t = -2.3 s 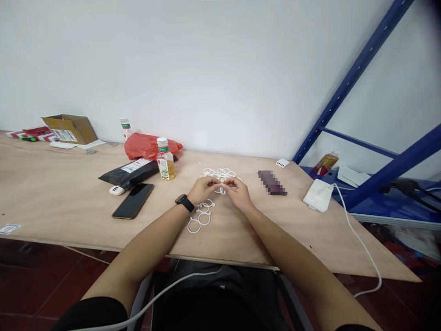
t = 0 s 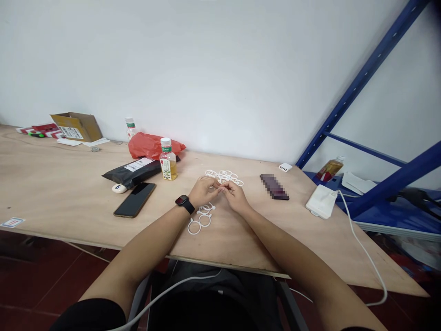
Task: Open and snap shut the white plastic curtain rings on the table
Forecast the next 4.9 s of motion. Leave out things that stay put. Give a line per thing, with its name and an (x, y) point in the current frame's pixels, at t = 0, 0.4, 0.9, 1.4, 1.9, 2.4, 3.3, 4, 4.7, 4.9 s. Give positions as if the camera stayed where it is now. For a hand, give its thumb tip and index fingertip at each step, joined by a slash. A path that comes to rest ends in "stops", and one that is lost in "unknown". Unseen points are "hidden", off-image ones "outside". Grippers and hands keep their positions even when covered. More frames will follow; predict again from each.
white plastic curtain ring: hidden (231, 183) (235, 188) (223, 190) (223, 191) (205, 197) hidden hidden hidden hidden
white plastic curtain ring: hidden hidden (236, 195) (228, 198) (229, 198) (229, 198) (225, 189) (226, 191) (223, 205) (223, 205)
left hand: (221, 189)/(220, 190) (218, 203)/(214, 203) (220, 198)/(216, 197) (222, 188)/(225, 189) (223, 189)/(223, 191) (210, 185)/(208, 185) (223, 190)/(224, 190) (224, 189)/(226, 190) (204, 188)/(204, 188) (204, 187)/(204, 182)
right hand: (222, 187)/(220, 188) (239, 188)/(237, 184) (238, 179)/(237, 184) (223, 188)/(224, 185) (224, 188)/(223, 188) (229, 196)/(225, 192) (225, 190)/(224, 186) (226, 188)/(225, 189) (224, 195)/(221, 195) (224, 195)/(221, 197)

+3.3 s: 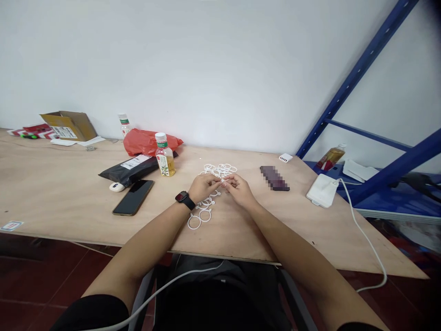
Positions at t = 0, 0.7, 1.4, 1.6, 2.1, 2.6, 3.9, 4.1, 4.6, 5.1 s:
white plastic curtain ring: (223, 183) (224, 185) (222, 199) stops
white plastic curtain ring: hidden hidden hidden hidden (198, 173) (222, 181) (227, 214) stops
white plastic curtain ring: hidden hidden hidden hidden hidden hidden (207, 180) (208, 180) (224, 184) (224, 186)
left hand: (222, 183)/(223, 183) (222, 183)/(225, 183) (202, 183)/(203, 183) (203, 182)/(203, 177) (199, 171)/(198, 169) (223, 182)/(222, 180) (207, 184)/(204, 183) (209, 181)/(207, 181) (224, 190)/(221, 189) (223, 183)/(222, 185)
right hand: (223, 183)/(223, 180) (225, 182)/(224, 182) (223, 188)/(220, 189) (223, 189)/(221, 190) (224, 187)/(221, 186) (225, 183)/(222, 180) (225, 187)/(223, 188) (225, 187)/(222, 183) stops

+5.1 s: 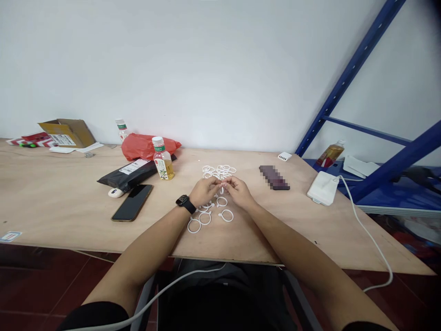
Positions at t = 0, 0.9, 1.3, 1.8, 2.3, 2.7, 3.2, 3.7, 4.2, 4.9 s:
white plastic curtain ring: hidden hidden hidden hidden hidden (226, 183) (225, 183) (218, 180) (221, 186) hidden
left hand: (222, 184)/(221, 186) (218, 185)/(218, 184) (220, 184)/(222, 180) (221, 183)/(220, 184) (219, 182)/(220, 183) (218, 185)/(218, 184) (216, 183)/(215, 184) (216, 176)/(216, 176) (222, 184)/(221, 184) (217, 182)/(218, 180)
right hand: (223, 183)/(222, 184) (226, 185)/(225, 178) (218, 190)/(215, 183) (222, 185)/(217, 181) (220, 184)/(218, 183) (233, 180)/(230, 175) (228, 186)/(227, 187) (222, 186)/(218, 186) (223, 183)/(222, 184) (227, 180)/(226, 177)

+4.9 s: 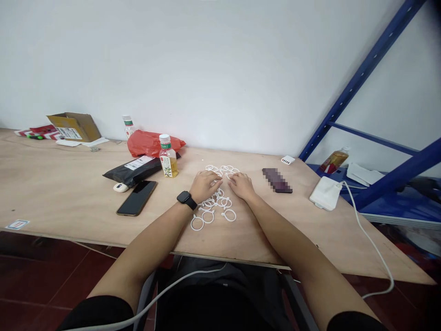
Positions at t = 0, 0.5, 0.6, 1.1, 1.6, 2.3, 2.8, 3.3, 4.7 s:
white plastic curtain ring: (229, 177) (221, 179) (221, 179) (223, 184) (222, 186) hidden hidden hidden hidden
left hand: (221, 182)/(222, 180) (219, 178)/(221, 177) (221, 179)/(222, 178) (222, 183)/(221, 185) (216, 179)/(217, 181) (221, 180)/(222, 178) (223, 182)/(222, 184) (210, 179)/(212, 177) (204, 180)/(204, 179)
right hand: (230, 181)/(230, 178) (223, 183)/(222, 182) (223, 182)/(222, 179) (226, 179)/(224, 179) (233, 180)/(232, 176) (226, 182)/(223, 179) (224, 182)/(222, 182) (232, 184)/(230, 187) (220, 188)/(221, 186)

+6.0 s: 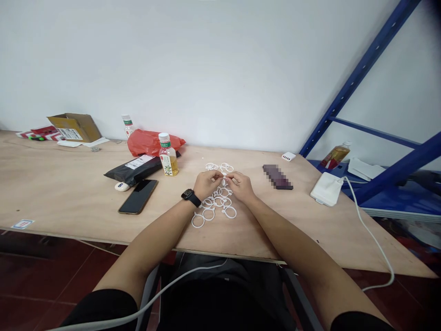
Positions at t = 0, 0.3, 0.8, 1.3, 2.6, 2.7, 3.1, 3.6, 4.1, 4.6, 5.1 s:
left hand: (222, 178)/(223, 178) (217, 179)/(221, 177) (219, 184)/(221, 184) (222, 186)/(222, 187) (221, 178)/(222, 178) (220, 178)/(222, 178) (221, 185)/(219, 187) (217, 181)/(216, 184) (219, 176)/(219, 174) (220, 178)/(221, 179) (221, 186)/(221, 186)
right hand: (226, 178)/(224, 179) (232, 176)/(230, 177) (226, 180)/(221, 177) (228, 183)/(222, 180) (223, 180)/(219, 176) (224, 179)/(221, 175) (227, 173)/(224, 172) (226, 178)/(219, 175) (222, 175)/(217, 172) (222, 178)/(220, 179) (230, 177)/(228, 170)

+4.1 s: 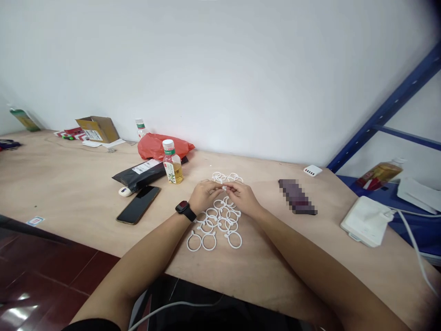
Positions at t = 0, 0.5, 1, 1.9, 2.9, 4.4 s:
white plastic curtain ring: hidden hidden (239, 182) (223, 190) hidden hidden
white plastic curtain ring: hidden hidden hidden (233, 178) (233, 177) (225, 201)
left hand: (224, 191)/(224, 188) (225, 193)/(226, 193) (225, 202)/(226, 202) (221, 189)/(223, 188) (226, 203)/(225, 204) (222, 194)/(222, 196)
right hand: (228, 190)/(222, 185) (227, 193)/(225, 194) (238, 190)/(237, 182) (224, 194)/(223, 194) (235, 181)/(232, 173) (234, 180)/(229, 177)

